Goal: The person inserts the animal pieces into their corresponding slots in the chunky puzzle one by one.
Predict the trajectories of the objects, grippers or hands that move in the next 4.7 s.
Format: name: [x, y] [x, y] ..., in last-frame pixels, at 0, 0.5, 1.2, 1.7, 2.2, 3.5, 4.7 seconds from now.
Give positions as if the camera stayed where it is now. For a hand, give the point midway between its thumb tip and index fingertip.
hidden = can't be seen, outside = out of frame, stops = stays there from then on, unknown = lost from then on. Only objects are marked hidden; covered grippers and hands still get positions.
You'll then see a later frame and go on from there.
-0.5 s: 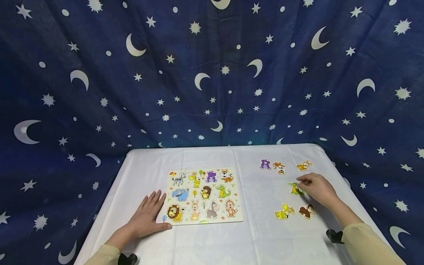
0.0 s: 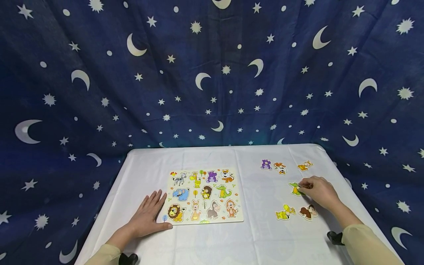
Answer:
green crocodile puzzle piece: [297, 189] [296, 189] [296, 189] [296, 189] [296, 189] [267, 186] [235, 189]
right hand: [301, 189] [302, 191] [302, 191] [301, 191] [301, 191] [271, 186] [238, 189]

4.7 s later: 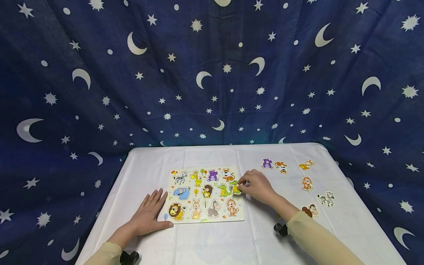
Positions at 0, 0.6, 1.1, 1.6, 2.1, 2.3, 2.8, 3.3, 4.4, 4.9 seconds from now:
green crocodile puzzle piece: [236, 188] [228, 190] stops
right hand: [239, 188] [232, 189] [229, 190] [227, 191] [227, 191] [227, 191] [227, 192] [226, 192] [227, 191] [235, 183]

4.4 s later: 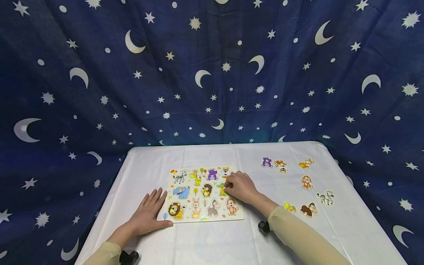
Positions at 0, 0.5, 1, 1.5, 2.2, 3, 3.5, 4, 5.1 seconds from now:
right hand: [226, 190] [235, 182] [258, 174] [287, 173] [310, 178] [312, 184] stops

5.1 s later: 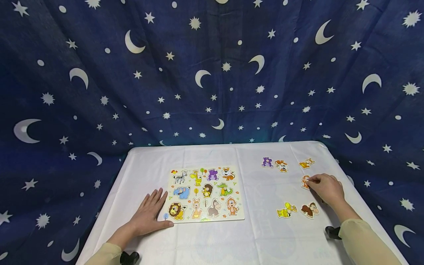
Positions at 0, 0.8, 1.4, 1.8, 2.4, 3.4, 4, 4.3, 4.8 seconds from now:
orange monkey puzzle piece: [306, 182] [298, 178] [278, 178] [269, 179] [254, 186] [238, 201] [233, 205] stops
right hand: [312, 185] [304, 180] [282, 179] [272, 180] [258, 188] [240, 202] [235, 207] stops

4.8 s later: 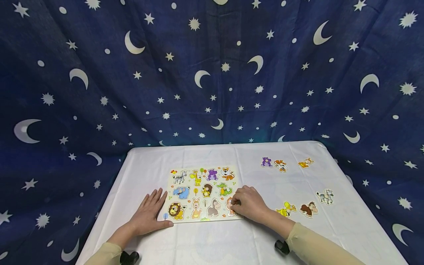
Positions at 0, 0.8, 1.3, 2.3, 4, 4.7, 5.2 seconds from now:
right hand: [233, 208] [234, 208] [233, 208] [238, 202] [313, 202] [317, 211] [315, 212]

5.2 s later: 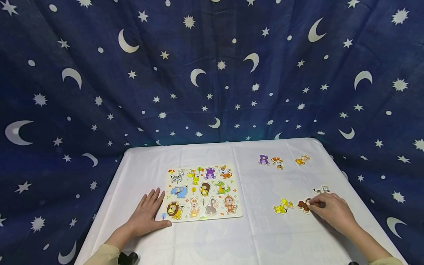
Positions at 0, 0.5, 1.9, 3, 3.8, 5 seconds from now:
brown gorilla puzzle piece: [304, 205] [304, 205] [302, 196] [255, 186] [231, 191] [213, 207]
right hand: [312, 208] [311, 208] [308, 198] [259, 186] [234, 191] [215, 204]

